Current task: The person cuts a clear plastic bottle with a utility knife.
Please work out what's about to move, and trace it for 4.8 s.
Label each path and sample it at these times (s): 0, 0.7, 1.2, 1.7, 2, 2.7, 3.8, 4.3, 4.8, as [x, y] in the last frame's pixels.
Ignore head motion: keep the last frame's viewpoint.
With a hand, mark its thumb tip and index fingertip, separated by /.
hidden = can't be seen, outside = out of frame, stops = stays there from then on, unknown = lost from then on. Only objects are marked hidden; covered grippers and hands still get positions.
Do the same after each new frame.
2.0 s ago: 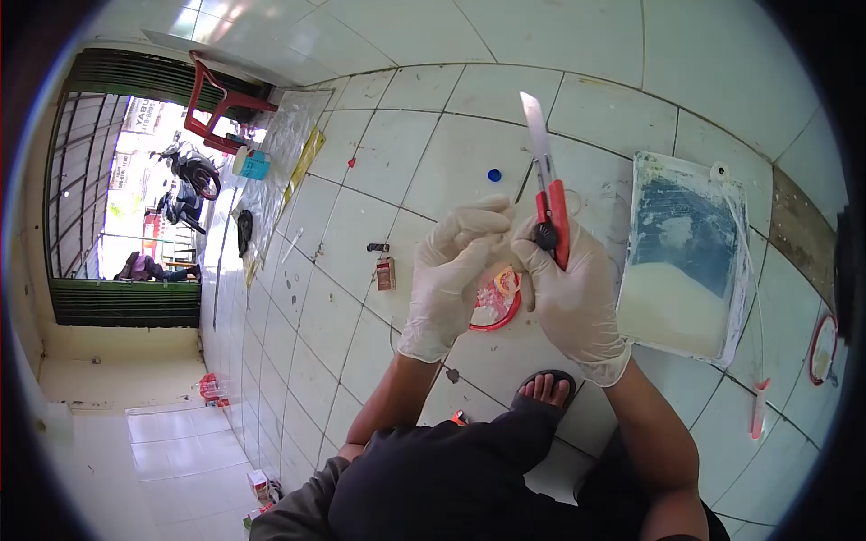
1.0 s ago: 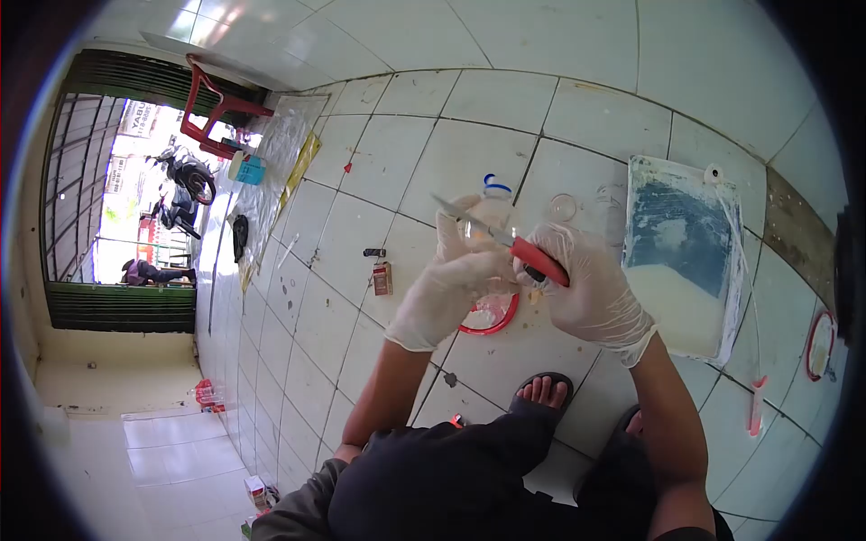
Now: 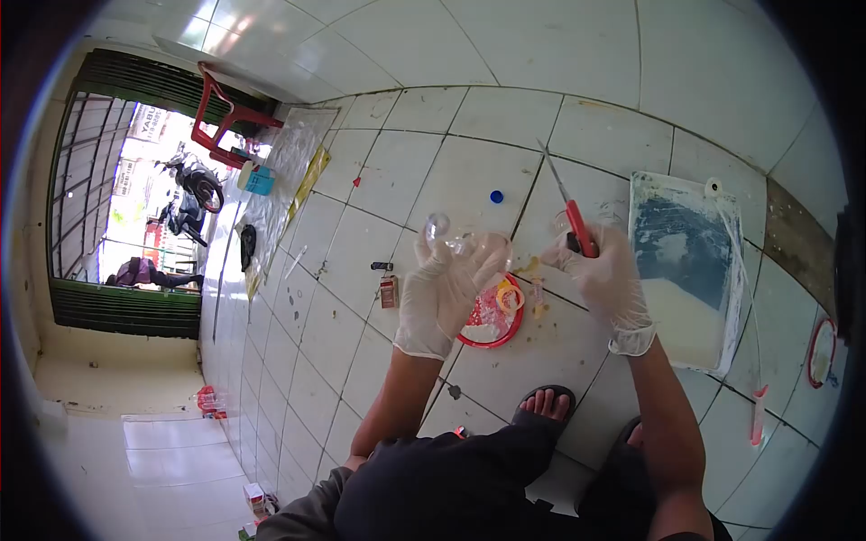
red utility knife: [571, 208] [567, 210] [555, 214] [488, 279] [486, 276] [480, 280] [475, 278] [466, 285] [526, 240]
clear plastic bottle top section: [457, 252] [521, 278] [498, 256] [462, 253] [460, 247] [456, 250] [454, 260] [437, 260] [446, 259]
left hand: [445, 243]/[441, 222] [534, 295]/[539, 246] [485, 257]/[488, 246] [445, 236]/[440, 227] [443, 240]/[437, 229] [434, 239]/[434, 236] [431, 240]/[432, 244] [409, 227]/[409, 230] [405, 220]/[404, 223]
right hand: [545, 255]/[568, 257] [552, 253]/[550, 250] [532, 253]/[542, 229] [494, 336]/[499, 285] [497, 334]/[500, 284] [483, 332]/[497, 282] [473, 329]/[496, 296] [469, 336]/[486, 308] [489, 304]/[517, 263]

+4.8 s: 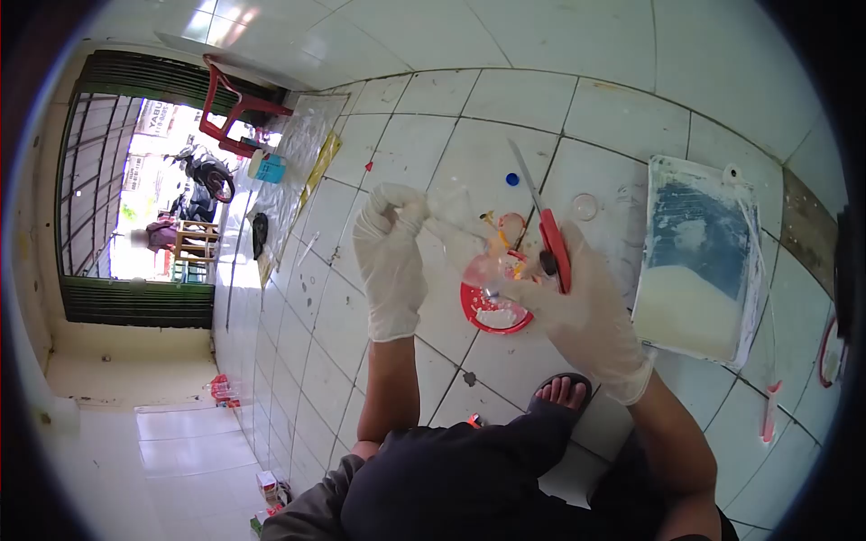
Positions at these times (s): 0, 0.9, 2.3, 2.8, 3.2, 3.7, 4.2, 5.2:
red utility knife: [547, 220] [508, 253] [465, 258] [468, 261] [460, 276] [463, 279] stops
clear plastic bottle top section: [463, 241] [470, 237] [444, 238] [441, 239] [433, 245] [429, 233] [422, 234] [445, 240]
left hand: [420, 200]/[419, 204] [444, 223]/[437, 214] [435, 244]/[434, 242] [439, 238]/[435, 239] [402, 219]/[398, 226] [404, 229]/[402, 239] [391, 226]/[390, 237] [414, 223]/[406, 233]
right hand: [509, 287]/[537, 245] [497, 306]/[510, 273] [467, 311]/[486, 288] [470, 311]/[486, 296] [464, 326]/[479, 304] [465, 329]/[478, 314] [466, 335]/[478, 337] [469, 339]/[482, 329]

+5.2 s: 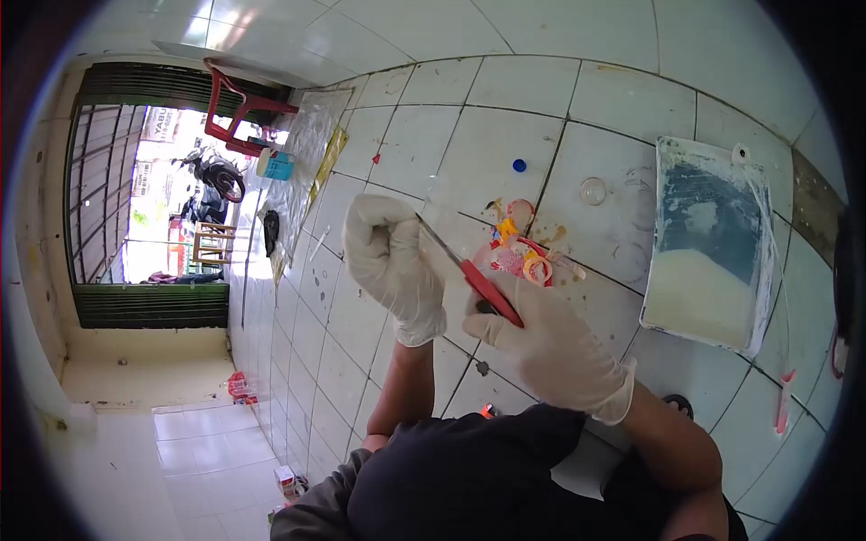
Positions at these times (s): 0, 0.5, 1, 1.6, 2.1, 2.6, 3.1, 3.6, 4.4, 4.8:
red utility knife: [468, 269] [559, 219] [623, 203] [613, 201] [619, 224] [614, 230] [548, 239] [531, 244] [506, 248] [500, 239]
clear plastic bottle top section: [445, 227] [495, 239] [593, 204] [560, 207] [535, 211] [534, 211] [489, 196] [491, 182] [474, 186] [476, 190]
left hand: [413, 212]/[405, 221] [459, 210]/[455, 209] [520, 224]/[523, 199] [505, 205]/[502, 156] [500, 205]/[483, 181] [487, 215]/[476, 187] [464, 212]/[470, 194] [467, 206]/[473, 198] [447, 207]/[455, 201] [446, 205]/[453, 202]
right hand: [472, 327]/[487, 317] [517, 268]/[560, 263] [630, 213]/[603, 214] [584, 233]/[587, 234] [547, 264]/[589, 251] [542, 271]/[584, 256] [536, 279]/[546, 234] [533, 295]/[534, 240] [505, 297]/[519, 250] [498, 292]/[522, 239]

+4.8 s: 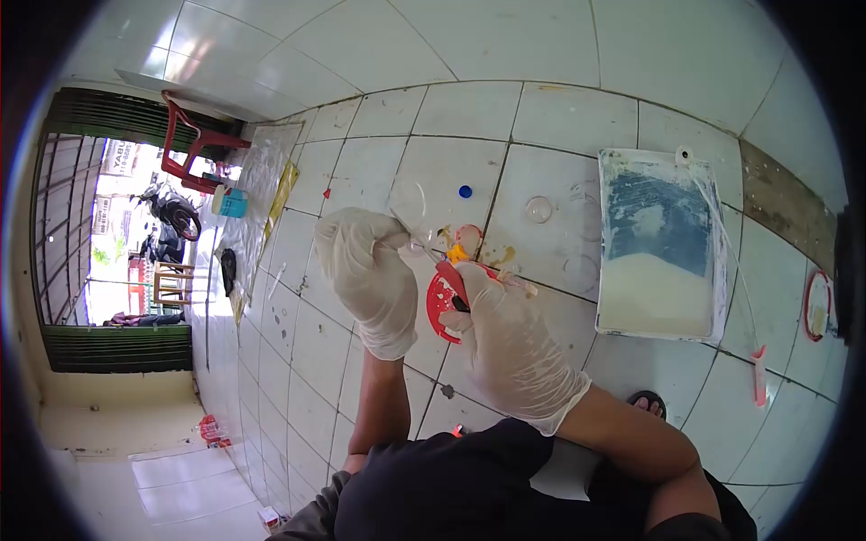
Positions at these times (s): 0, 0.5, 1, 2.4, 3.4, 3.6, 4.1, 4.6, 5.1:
red utility knife: [445, 269] [453, 267] [453, 261] [505, 230] [451, 281] [454, 277] [448, 278] [442, 269] [439, 270]
clear plastic bottle top section: [419, 225] [428, 247] [438, 248] [440, 253] [415, 243] [418, 252] [415, 234] [422, 251] [422, 247]
left hand: [392, 241]/[399, 238] [393, 245]/[402, 238] [408, 254]/[420, 250] [392, 238]/[386, 226] [385, 245]/[382, 242] [390, 247]/[388, 236] [386, 241]/[385, 233] [390, 259]/[397, 256] [391, 258]/[394, 256]
right hand: [447, 319]/[465, 267] [457, 319]/[474, 281] [458, 311]/[477, 288] [466, 284]/[488, 259] [444, 334]/[459, 289] [445, 326]/[460, 279] [441, 325]/[461, 288] [433, 320]/[456, 289] [439, 326]/[455, 288]

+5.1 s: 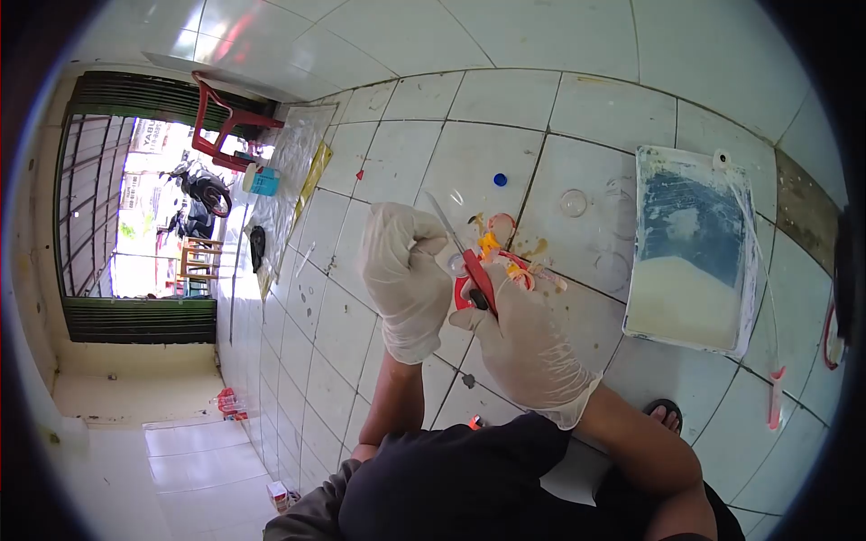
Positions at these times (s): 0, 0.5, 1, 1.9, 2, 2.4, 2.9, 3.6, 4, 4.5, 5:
red utility knife: [470, 258] [461, 260] [460, 283] [469, 282] [468, 284] [467, 290] [465, 295] [553, 240] [608, 226] [585, 225] [570, 232]
clear plastic bottle top section: [453, 233] [440, 232] [427, 259] [432, 228] [430, 225] [426, 233] [422, 234] [512, 239] [597, 193] [542, 219] [516, 229]
left hand: [421, 242]/[423, 241] [417, 240]/[416, 242] [391, 215]/[390, 214] [407, 228]/[400, 227] [403, 232]/[395, 231] [391, 234]/[386, 237] [381, 235]/[381, 233] [413, 215]/[405, 213] [509, 227]/[485, 163] [514, 228]/[503, 195] [480, 216]/[468, 194]
right hand: [465, 315]/[485, 277] [454, 312]/[479, 279] [453, 334]/[467, 301] [477, 322]/[496, 297] [472, 327]/[494, 302] [472, 334]/[495, 297] [494, 329]/[503, 299] [533, 268]/[522, 264] [643, 216]/[587, 219] [579, 237]/[550, 238] [573, 240]/[546, 247]

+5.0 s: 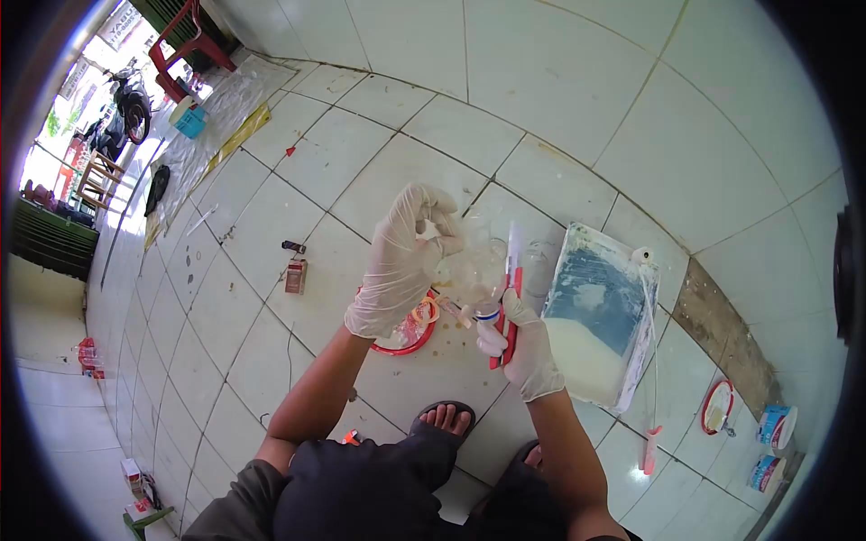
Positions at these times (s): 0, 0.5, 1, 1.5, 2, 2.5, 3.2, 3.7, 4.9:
red utility knife: [513, 281] [533, 275] [462, 293] [453, 291] [449, 288] [446, 285] [441, 281] [433, 310] [450, 289]
clear plastic bottle top section: [472, 265] [453, 256] [438, 257] [448, 234] [445, 238] [445, 236] [445, 237] [390, 215] [444, 236]
left hand: [448, 244]/[449, 220] [437, 232]/[433, 223] [427, 240]/[428, 235] [422, 247]/[424, 245] [414, 251]/[418, 249] [414, 254]/[418, 253] [410, 239]/[417, 239] [360, 195]/[359, 183] [411, 249]/[415, 242]
right hand: [514, 289]/[486, 287] [506, 296]/[510, 274] [447, 336]/[462, 290] [434, 335]/[462, 287] [425, 336]/[459, 288] [429, 335]/[454, 299] [425, 328]/[450, 305] [426, 349]/[448, 317] [442, 333]/[448, 295]

